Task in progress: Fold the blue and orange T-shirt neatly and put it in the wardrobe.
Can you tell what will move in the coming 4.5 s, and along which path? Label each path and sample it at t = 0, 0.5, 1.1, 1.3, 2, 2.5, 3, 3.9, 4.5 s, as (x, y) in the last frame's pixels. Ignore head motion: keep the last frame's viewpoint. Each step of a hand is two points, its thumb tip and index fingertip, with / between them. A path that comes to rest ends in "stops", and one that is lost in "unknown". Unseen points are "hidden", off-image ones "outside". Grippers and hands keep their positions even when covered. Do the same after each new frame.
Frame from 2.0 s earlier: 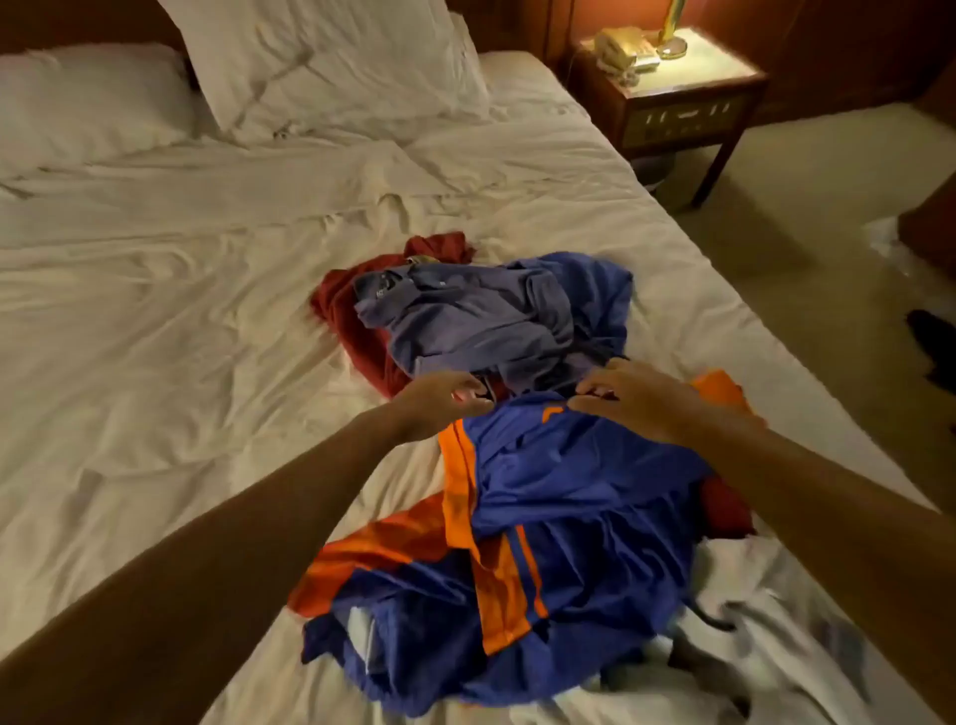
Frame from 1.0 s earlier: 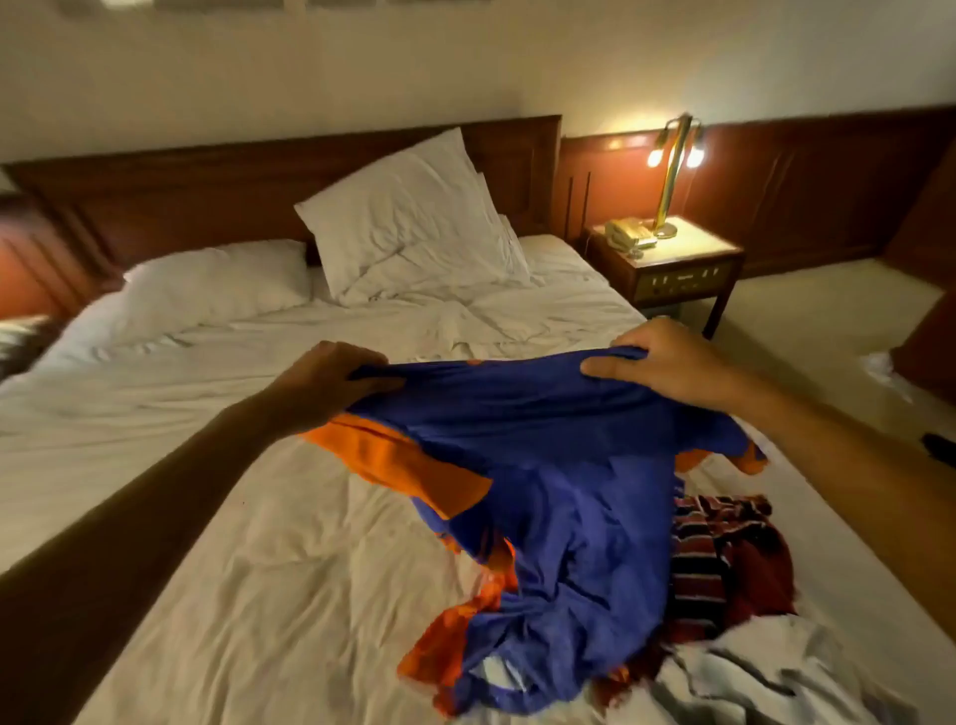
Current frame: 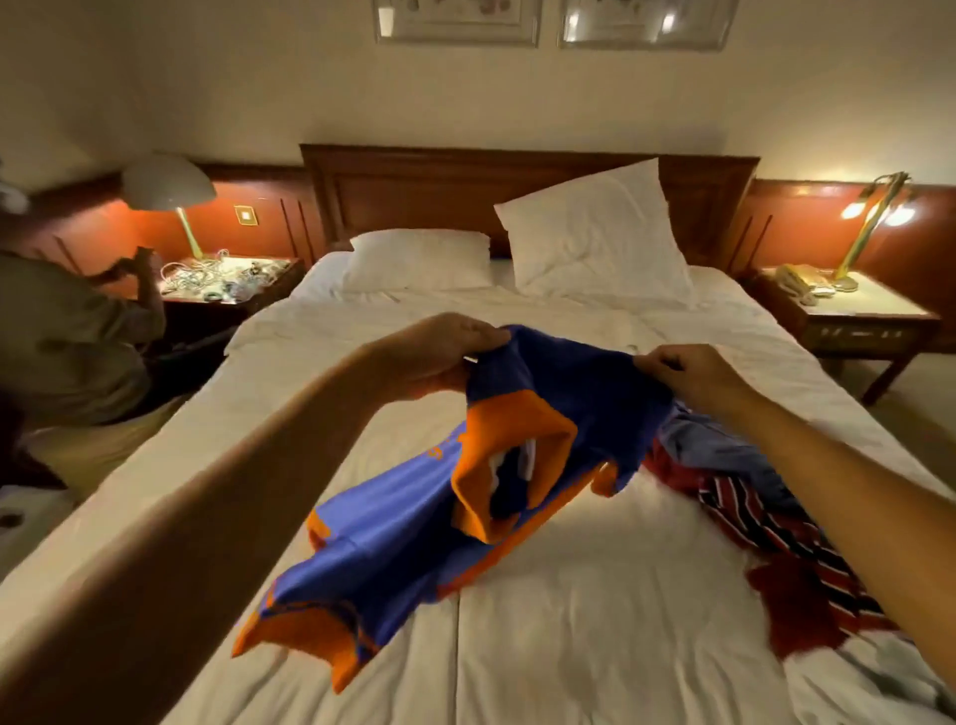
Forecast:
blue and orange T-shirt: (478, 478) (501, 610) (511, 639) (503, 661) outside outside outside outside outside
left hand: (501, 343)/(511, 356) (423, 633)/(435, 615) (422, 596)/(417, 621) (460, 602)/(446, 612) (476, 720)/(480, 687) (404, 624)/(408, 634) (355, 625)/(356, 608) (291, 639)/(269, 658) (245, 622)/(268, 622)
right hand: (631, 356)/(645, 385) (512, 634)/(518, 618) (515, 612)/(510, 621) (542, 616)/(531, 621) outside (649, 683)/(671, 689) (593, 705)/outside (705, 710)/(683, 685) outside/(739, 723)

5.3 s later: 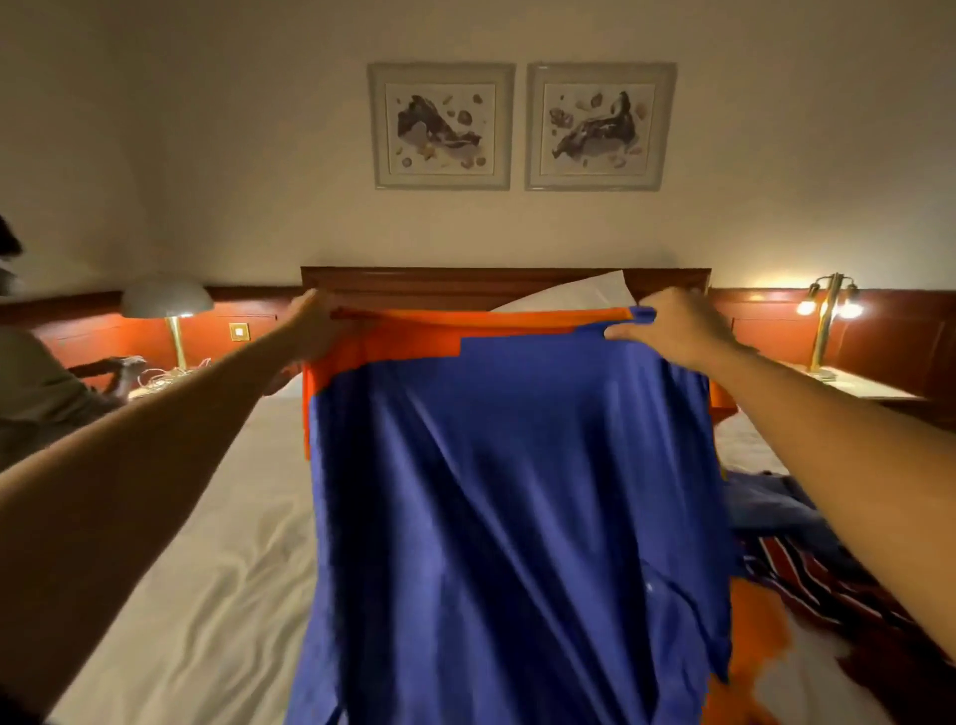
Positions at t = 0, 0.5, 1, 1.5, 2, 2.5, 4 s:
blue and orange T-shirt: (515, 523) (483, 312) outside outside outside outside outside
right hand: (593, 334)/(640, 342) (611, 260)/(659, 253) outside outside outside outside outside

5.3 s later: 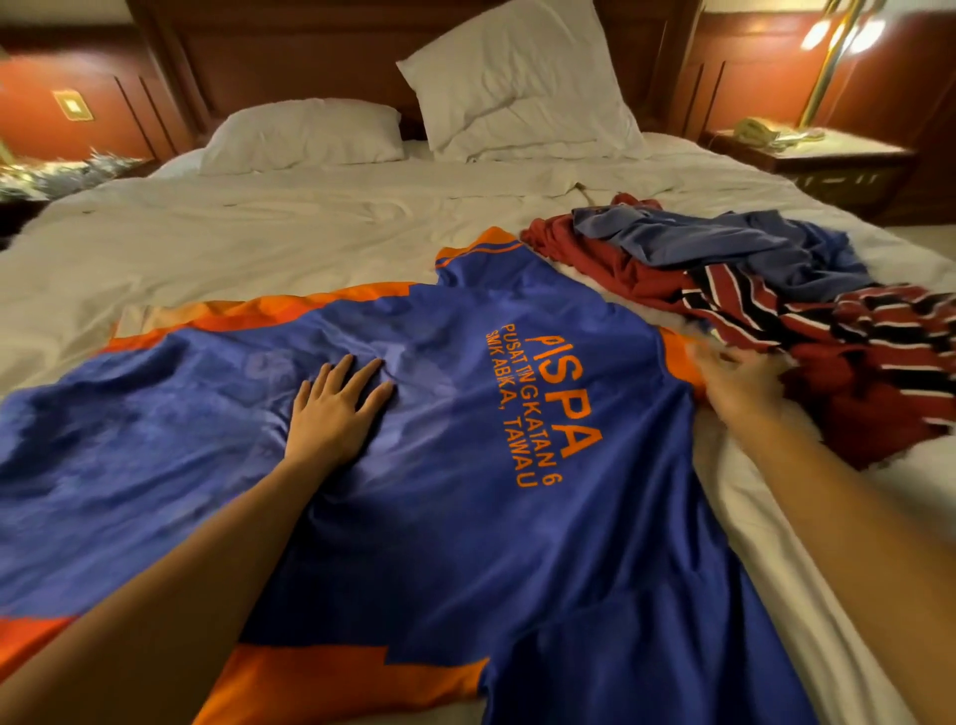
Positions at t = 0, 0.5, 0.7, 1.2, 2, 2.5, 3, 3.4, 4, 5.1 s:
blue and orange T-shirt: (411, 456) (391, 454) (367, 470) (313, 499) (304, 482) (310, 445) (325, 418) (334, 414) (359, 409) (399, 430)
left hand: (385, 389)/(375, 359) (369, 450)/(362, 410) (355, 471)/(347, 430) (206, 559)/(234, 508) (16, 536)/outside (161, 388)/(140, 358) (172, 314)/(150, 318) (178, 293)/(149, 269) (271, 322)/(279, 307) (365, 341)/(351, 316)
right hand: (685, 344)/(711, 358) (695, 438)/(722, 417) (653, 494)/(681, 445) (611, 631)/(636, 561) (210, 599)/(312, 500) (265, 396)/(299, 353) (273, 340)/(302, 312) (281, 339)/(308, 313) (369, 315)/(380, 325) (528, 329)/(546, 312)

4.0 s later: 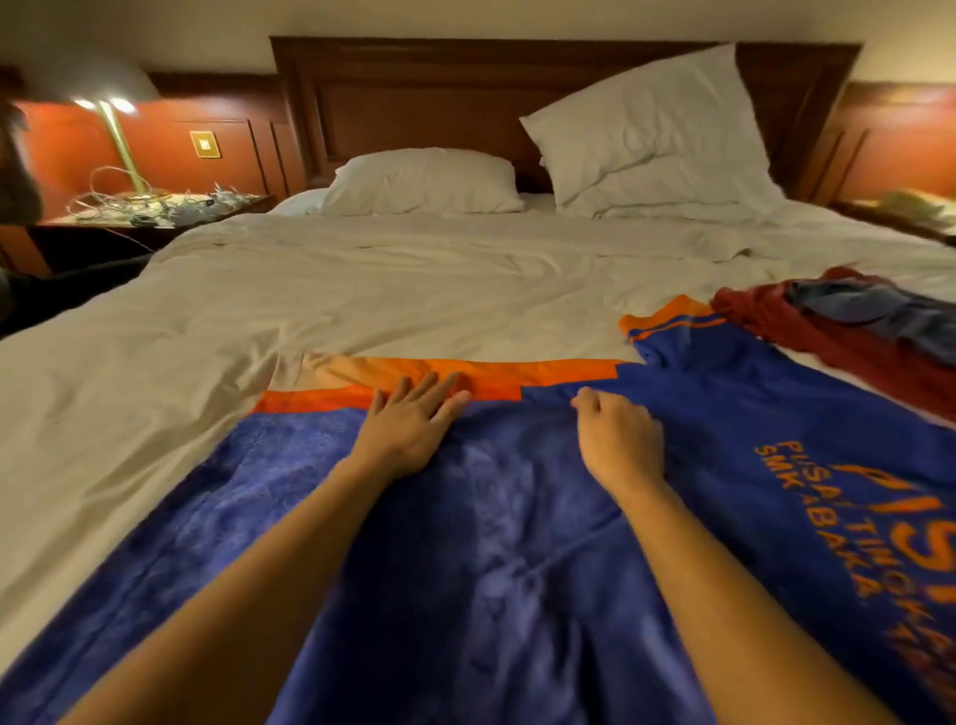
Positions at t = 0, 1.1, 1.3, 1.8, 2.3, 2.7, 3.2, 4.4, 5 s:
blue and orange T-shirt: (568, 531) (628, 570) (612, 543) (576, 513) (552, 567) (616, 686) outside outside (643, 586)
left hand: (467, 402)/(456, 376) (580, 438)/(549, 398) (566, 418)/(532, 378) (531, 388)/(515, 350) (416, 447)/(406, 402) (426, 688)/(417, 563) outside outside outside/(199, 702)
right hand: (588, 404)/(587, 413) (829, 450)/(830, 421) (700, 406)/(685, 383) (630, 325)/(633, 323) (629, 483)/(627, 434) (720, 724)/(709, 598) unknown

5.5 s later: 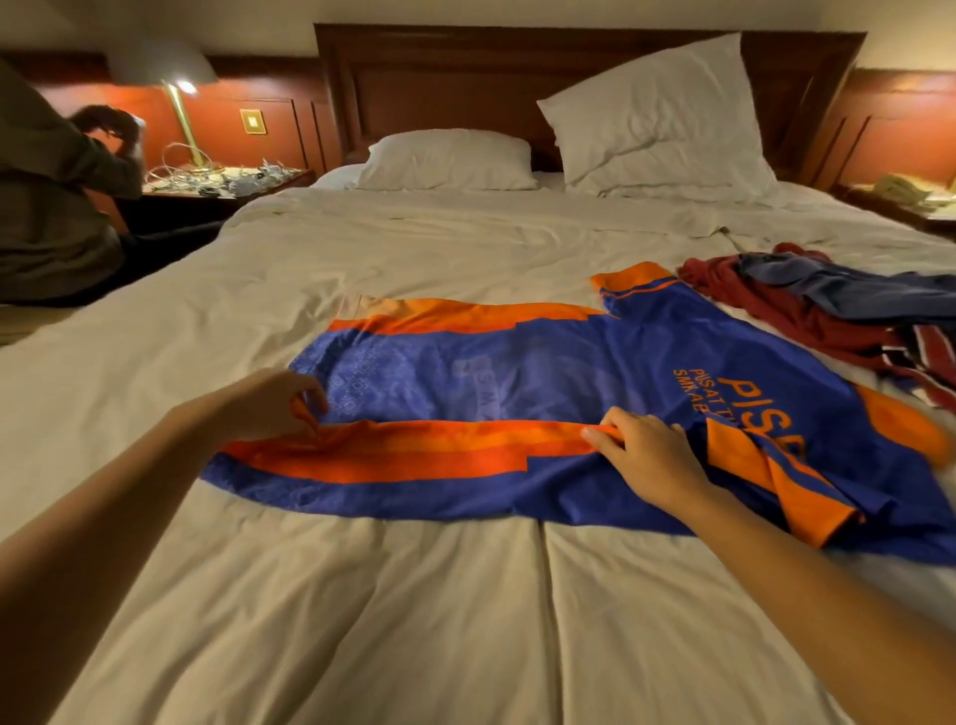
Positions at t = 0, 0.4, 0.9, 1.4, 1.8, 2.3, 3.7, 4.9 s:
blue and orange T-shirt: (560, 411) (560, 401) (573, 406) (574, 418) (540, 460) (564, 462) (579, 463) (536, 452)
left hand: (309, 446)/(326, 420) (325, 395)/(283, 367) (308, 418)/(309, 390) (243, 426)/(225, 415) (354, 523)/(346, 479) (566, 518)/(534, 454) (542, 498)/(528, 446) (292, 438)/(279, 452)
right hand: (589, 430)/(611, 442) (600, 431)/(612, 422) (745, 521)/(802, 456) (845, 506)/(905, 531) (745, 557)/(755, 488) (820, 510)/(847, 519) (779, 492)/(795, 485) (625, 462)/(660, 482)

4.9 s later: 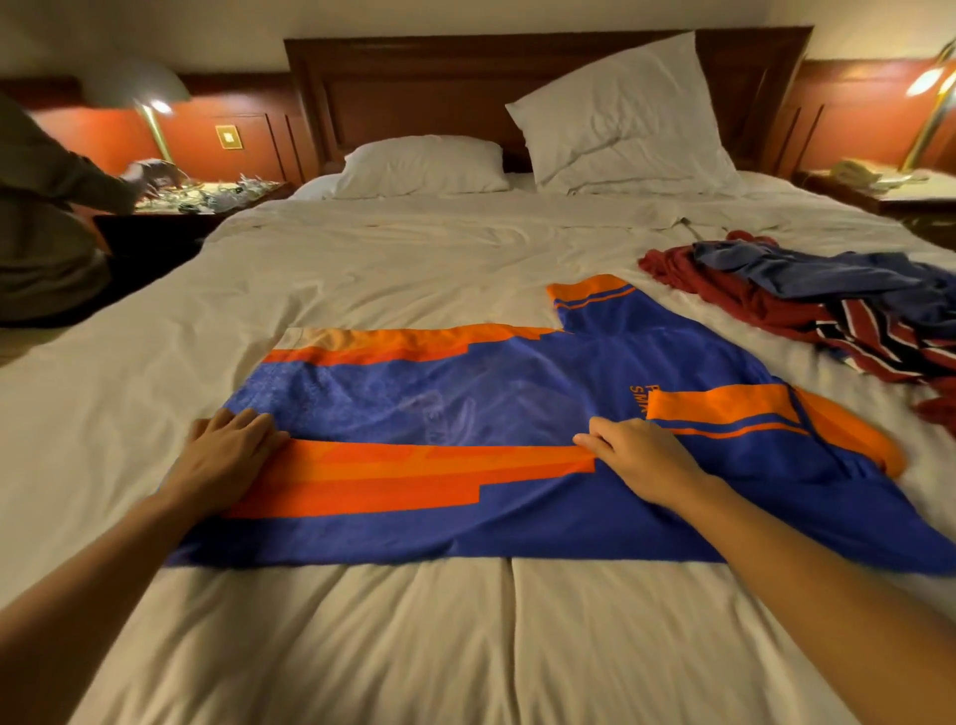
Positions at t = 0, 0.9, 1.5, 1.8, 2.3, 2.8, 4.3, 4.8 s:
blue and orange T-shirt: (500, 433) (510, 437) (554, 437) (548, 431) stops
left hand: (277, 435)/(266, 448) (608, 410)/(594, 391) (660, 340)/(647, 326) (657, 460)/(611, 420) (627, 484)/(590, 429) (663, 395)/(626, 408) (675, 490)/(665, 434) (679, 471)/(665, 440)
right hand: (579, 437)/(610, 452) (737, 409)/(752, 390) (746, 347)/(757, 306) (813, 496)/(845, 470) (872, 538)/(866, 494) (739, 400)/(757, 359) (799, 486)/(798, 441) (792, 463)/(798, 447)

